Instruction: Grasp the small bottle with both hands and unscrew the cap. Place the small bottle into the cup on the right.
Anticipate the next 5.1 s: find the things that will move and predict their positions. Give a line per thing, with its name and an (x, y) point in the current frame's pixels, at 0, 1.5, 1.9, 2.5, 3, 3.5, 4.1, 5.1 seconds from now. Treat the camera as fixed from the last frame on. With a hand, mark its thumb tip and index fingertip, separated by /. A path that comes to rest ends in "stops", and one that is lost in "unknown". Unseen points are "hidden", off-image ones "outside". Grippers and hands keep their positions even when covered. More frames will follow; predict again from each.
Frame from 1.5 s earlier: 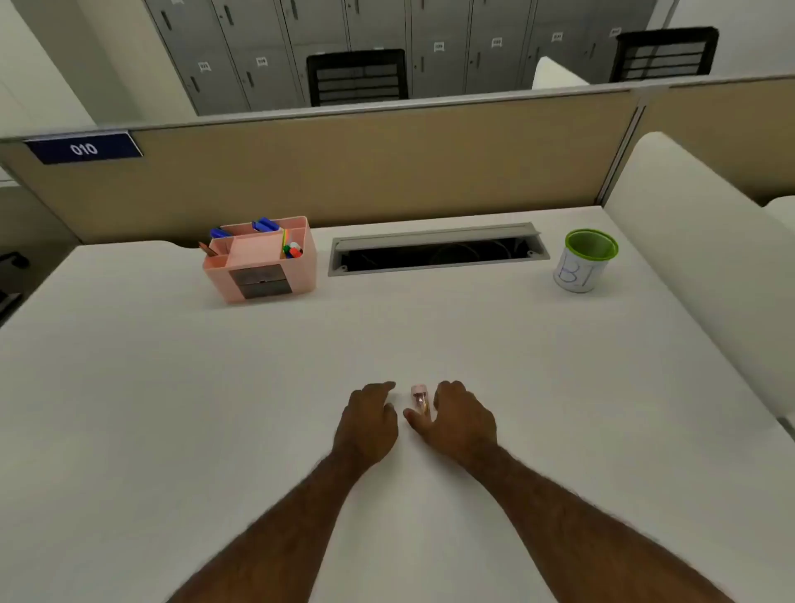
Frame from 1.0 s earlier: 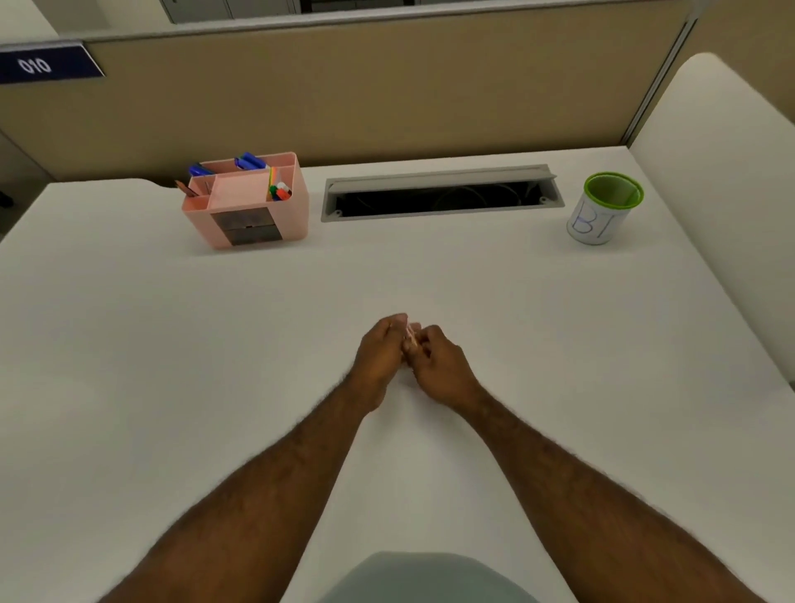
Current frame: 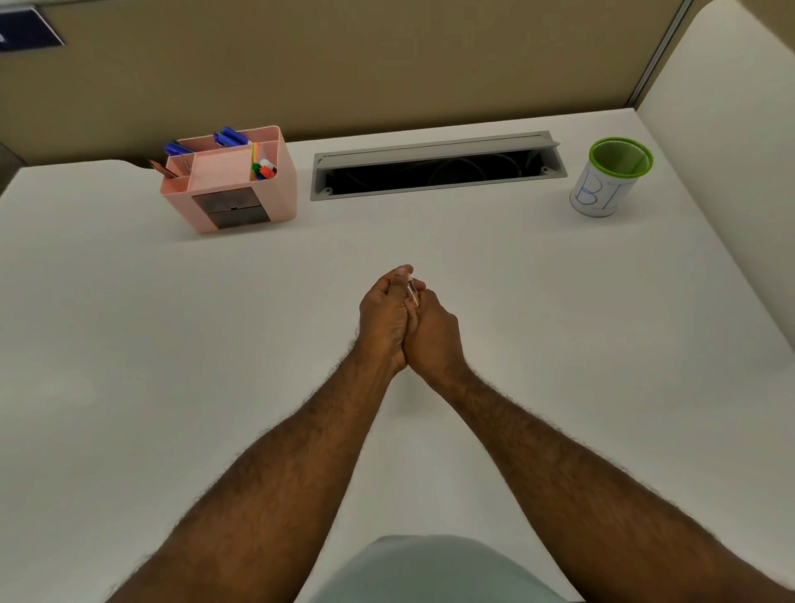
small clear bottle: (412, 292) (405, 265) (401, 271) (458, 233) (566, 149) (638, 138) (629, 154) (622, 134)
small pink bottle cap: (409, 276) (403, 255) (387, 236) (369, 291) hidden hidden (376, 286) hidden
left hand: (406, 274)/(415, 272) (398, 249)/(411, 249) (374, 225)/(398, 228) (379, 290)/(369, 289) (377, 287)/(378, 283) (381, 289)/(375, 265) (382, 289)/(374, 266) (374, 276)/(377, 270)
right hand: (404, 295)/(408, 289) (402, 259)/(391, 294) (392, 271)/(386, 297) (457, 233)/(447, 230) (564, 153)/(563, 155) (629, 141)/(646, 139) (629, 156)/(650, 145) (610, 139)/(617, 143)

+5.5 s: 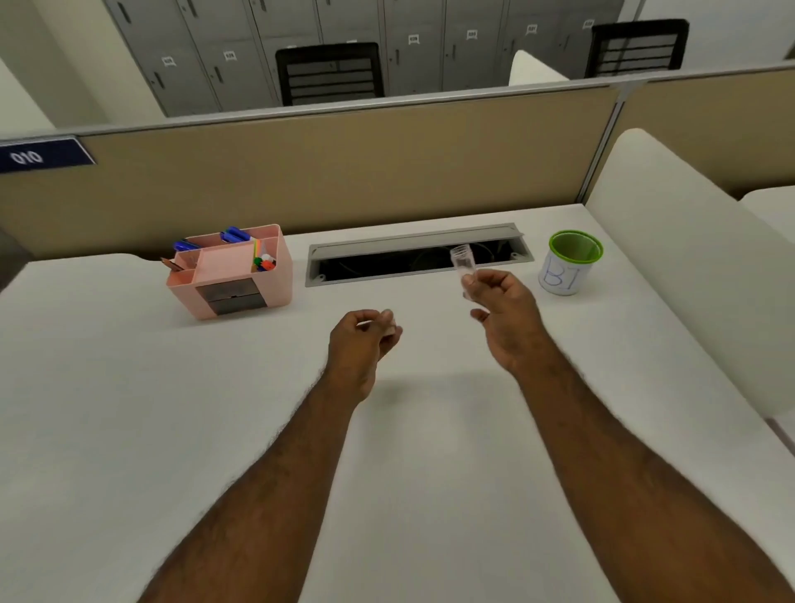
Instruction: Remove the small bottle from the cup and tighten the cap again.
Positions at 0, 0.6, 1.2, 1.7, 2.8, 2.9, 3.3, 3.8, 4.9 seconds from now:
small clear bottle: (465, 262) (404, 311) (394, 309) (395, 307) (398, 310) (400, 312) (409, 322) (394, 307) (396, 336)
small pink bottle cap: hidden (379, 292) (376, 290) (381, 288) (386, 290) (386, 290) (388, 294) (380, 292) (374, 322)
left hand: (388, 314)/(384, 317) (378, 288)/(374, 280) (373, 290)/(372, 280) (377, 294)/(378, 282) (378, 296)/(381, 282) (378, 296)/(382, 283) (385, 293)/(385, 280) (382, 286)/(380, 266) (371, 287)/(368, 321)
right hand: (462, 281)/(474, 277) (402, 323)/(421, 313) (404, 316)/(409, 305) (413, 312)/(399, 311) (410, 307)/(386, 324) (413, 304)/(383, 331) (420, 303)/(387, 319) (404, 305)/(402, 301) (383, 337)/(390, 312)

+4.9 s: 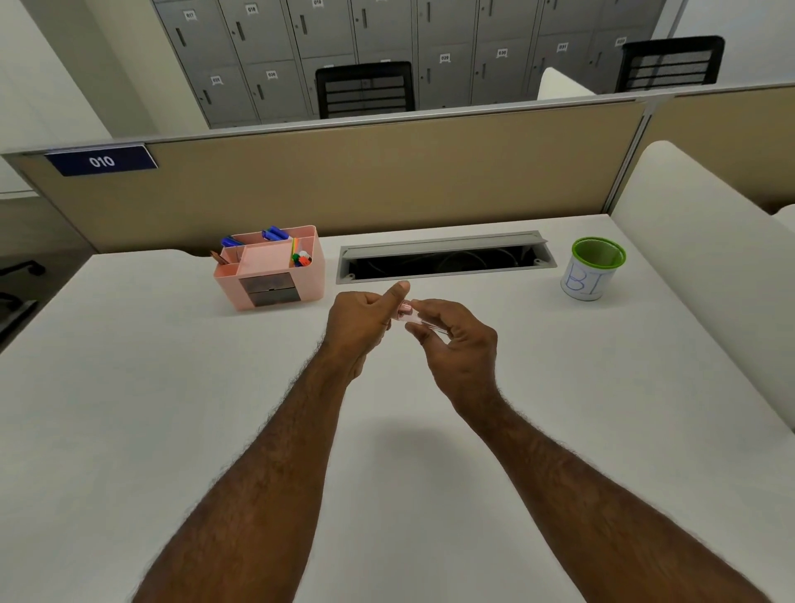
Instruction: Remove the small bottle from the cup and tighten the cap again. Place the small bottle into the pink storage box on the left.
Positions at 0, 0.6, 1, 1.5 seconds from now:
small clear bottle: (422, 323) (389, 347) (320, 260) (254, 246)
small pink bottle cap: (402, 311) (376, 328) (326, 254) hidden
left hand: (402, 278)/(397, 310) (377, 299)/(371, 321) (286, 285)/(273, 276) (258, 301)/(240, 270)
right hand: (411, 323)/(418, 300) (372, 326)/(380, 330) (311, 263)/(316, 247) (264, 248)/(266, 238)

